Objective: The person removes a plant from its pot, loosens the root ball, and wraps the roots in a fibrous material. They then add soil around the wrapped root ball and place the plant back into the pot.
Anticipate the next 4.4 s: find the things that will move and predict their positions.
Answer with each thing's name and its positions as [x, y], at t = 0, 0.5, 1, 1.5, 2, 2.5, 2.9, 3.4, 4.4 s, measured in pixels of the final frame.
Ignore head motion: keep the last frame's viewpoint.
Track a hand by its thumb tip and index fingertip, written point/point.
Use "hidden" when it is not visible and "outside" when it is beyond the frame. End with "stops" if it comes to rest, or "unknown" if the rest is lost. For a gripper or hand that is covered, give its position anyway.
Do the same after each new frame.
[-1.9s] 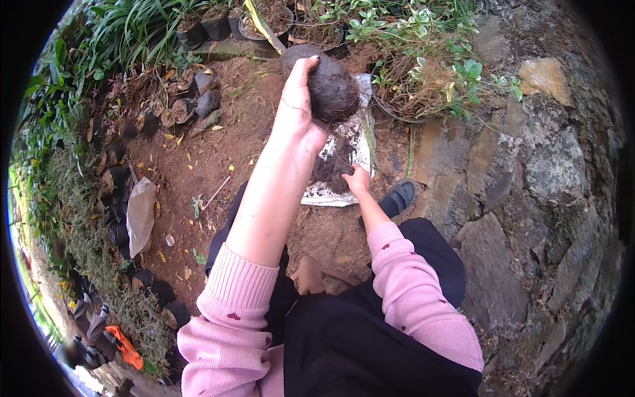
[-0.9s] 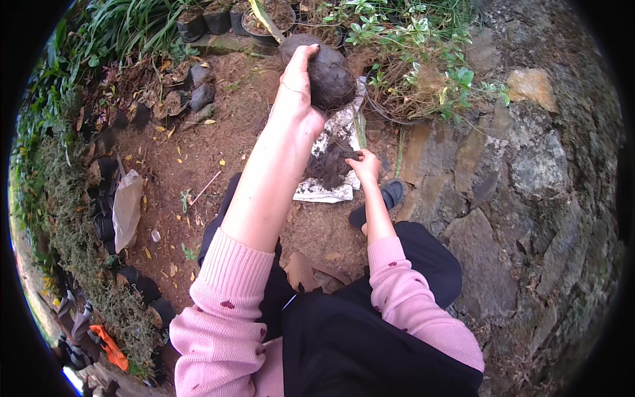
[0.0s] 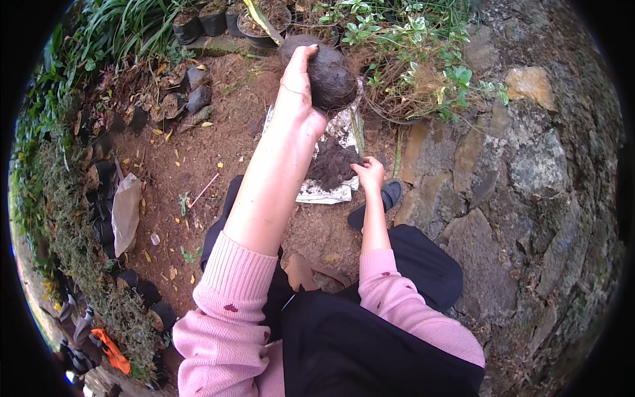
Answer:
snake plant with soil root ball: [325, 73] [329, 75] [311, 75] [305, 74] [326, 76] [325, 78] [312, 77] [314, 72] [321, 78]
small clump of dark soil: hidden hidden hidden hidden hidden hidden hidden [353, 162] [333, 171]
left hand: [312, 43]/[326, 50] [314, 44]/[327, 53] [296, 43]/[311, 51] [289, 42]/[305, 52] [312, 46]/[325, 54] [312, 48]/[325, 57] [299, 44]/[309, 51] [298, 42]/[313, 50] [309, 47]/[321, 56]
right hand: [353, 166]/[362, 160] [340, 166]/[350, 157] [341, 168]/[345, 156] [347, 156]/[347, 144] [333, 167]/[339, 157] [321, 175]/[324, 159] [336, 173]/[340, 166] [353, 162]/[357, 158] [328, 171]/[335, 167]

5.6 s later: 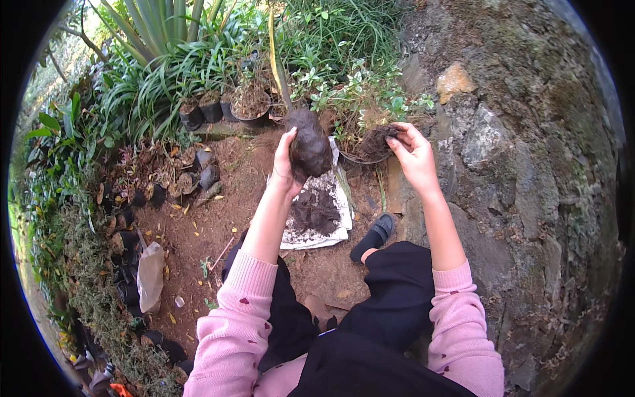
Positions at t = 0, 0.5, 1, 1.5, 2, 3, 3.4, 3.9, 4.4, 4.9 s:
snake plant with soil root ball: [309, 142] [295, 173] [267, 162] [262, 154] [280, 142] [314, 219] [303, 206] [300, 196] [302, 193] [312, 198]
small clump of dark soil: [379, 140] [347, 177] [330, 217] [329, 207] [334, 141] [358, 182] [351, 184] [326, 186] hidden hidden
left hand: [292, 127]/[309, 128] [280, 155]/[296, 156] [249, 147]/[261, 144] [246, 140]/[260, 141] [262, 130]/[277, 127] [294, 233]/[310, 193] [274, 202]/[303, 180] [279, 182]/[298, 178] [290, 179]/[302, 177] [294, 182]/[312, 176]
right hand: [389, 142]/[388, 128] [347, 184]/[346, 172] [329, 220]/[330, 212] [328, 210]/[330, 208] [339, 143]/[334, 135] [361, 187]/[363, 176] [357, 192]/[355, 177] [330, 191]/[327, 179] [339, 218]/[318, 208] [345, 212]/[327, 199]

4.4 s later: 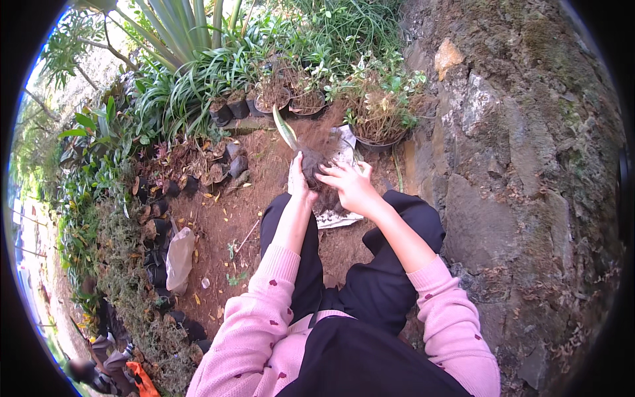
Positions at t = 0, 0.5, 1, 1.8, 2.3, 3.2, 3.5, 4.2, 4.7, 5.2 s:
snake plant with soil root ball: [312, 167] [319, 169] [321, 172] [318, 169] [323, 169] [329, 170] [324, 169] [326, 170] [318, 168] [319, 168]
left hand: [299, 153]/[312, 152] [302, 154]/[320, 151] [305, 154]/[325, 152] [297, 157]/[317, 151] [309, 156]/[328, 152] [318, 156]/[332, 153] [309, 154]/[329, 150] [308, 154]/[330, 150] [300, 154]/[322, 150] [305, 155]/[320, 153]
right hand: [340, 183]/[320, 173] [344, 177]/[326, 164] [348, 176]/[332, 165] [342, 182]/[329, 175] [337, 182]/[324, 180] [340, 186]/[327, 182] [350, 182]/[334, 177] [355, 179]/[343, 170] [349, 185]/[334, 177] [327, 192]/[324, 182]

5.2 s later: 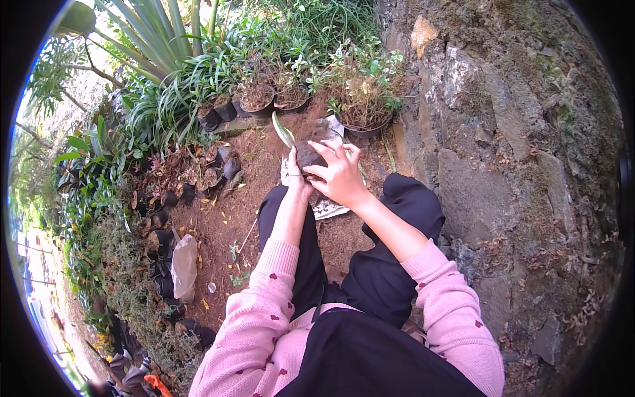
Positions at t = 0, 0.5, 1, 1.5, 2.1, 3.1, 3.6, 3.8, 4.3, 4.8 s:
snake plant with soil root ball: [307, 159] [303, 161] [297, 160] [296, 160] [306, 159] [309, 160] [307, 159] [309, 156] [316, 139] [324, 180]
left hand: [291, 148]/[306, 143] [285, 148]/[304, 143] [276, 148]/[298, 144] [275, 148]/[297, 145] [288, 146]/[306, 147] [284, 147]/[310, 142] [284, 146]/[303, 142] [286, 146]/[302, 141] [288, 151]/[291, 147] [292, 165]/[277, 155]
right hand: [314, 180]/[310, 171] [320, 176]/[318, 169] [327, 181]/[318, 172] [326, 175]/[313, 165] [318, 180]/[306, 175] [340, 163]/[328, 161] [343, 149]/[340, 135] [312, 175]/[321, 139] [313, 155]/[322, 141] [324, 203]/[335, 190]

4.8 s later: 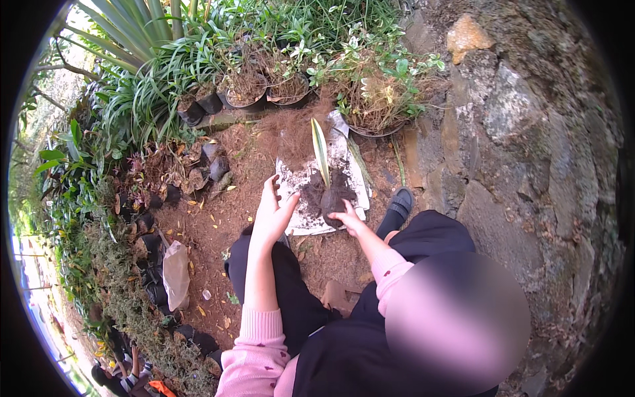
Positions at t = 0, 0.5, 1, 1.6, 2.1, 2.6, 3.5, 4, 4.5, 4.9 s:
snake plant with soil root ball: [333, 203] [320, 233] [331, 249] [346, 200] [341, 201] [341, 195] [340, 201] stops
brown coconut fiber bundle: [296, 131] [296, 131] [296, 131] [296, 131] [296, 131] [296, 131] [296, 131] [294, 129] [300, 44] [302, 122]
left hand: [298, 195]/[276, 176] [300, 197]/[283, 179] [293, 202]/[277, 186] [296, 209]/[280, 194] [296, 214]/[283, 196] [263, 132]/[245, 124] [248, 145]/[230, 140] [249, 141]/[232, 134] [226, 117]/[230, 121] [278, 143]/[264, 113]
right hand: [327, 216]/[338, 198] [317, 250]/[327, 226] [328, 260]/[333, 250] [337, 198]/[350, 203] [336, 202]/[353, 210] [319, 187]/[333, 172] [298, 139]/[315, 109] [325, 114]/[323, 107] [359, 33]/[359, 24] [334, 119]/[333, 105]

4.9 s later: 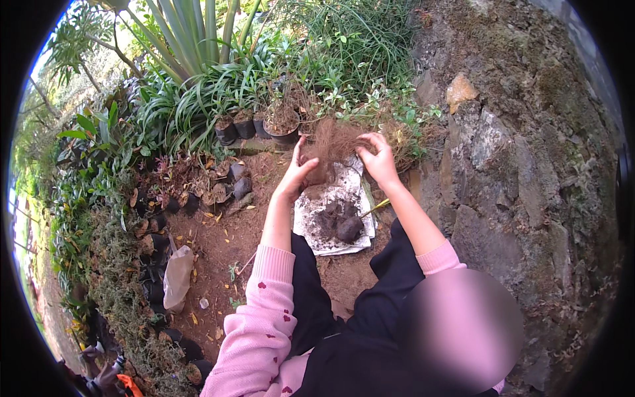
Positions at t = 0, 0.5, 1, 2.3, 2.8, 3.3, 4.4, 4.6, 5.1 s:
brown coconut fiber bundle: [332, 147] [346, 141] [332, 152] [344, 158] [310, 167] [335, 158] [342, 151] [344, 152] [345, 143]
left hand: [315, 158]/[304, 137] [326, 167]/[329, 146] [301, 147]/[327, 146] [331, 180]/[332, 156] [291, 166]/[290, 154] [306, 151]/[318, 150] [324, 160]/[329, 154] [334, 166]/[335, 151] [342, 162]/[336, 144]
right hand: [357, 146]/[357, 137] [364, 135]/[370, 128] [337, 171]/[338, 138] [366, 146]/[370, 132] [438, 135]/[435, 127] [366, 145]/[362, 131] [371, 157]/[385, 141] [369, 161]/[378, 149] [374, 147]/[389, 132]

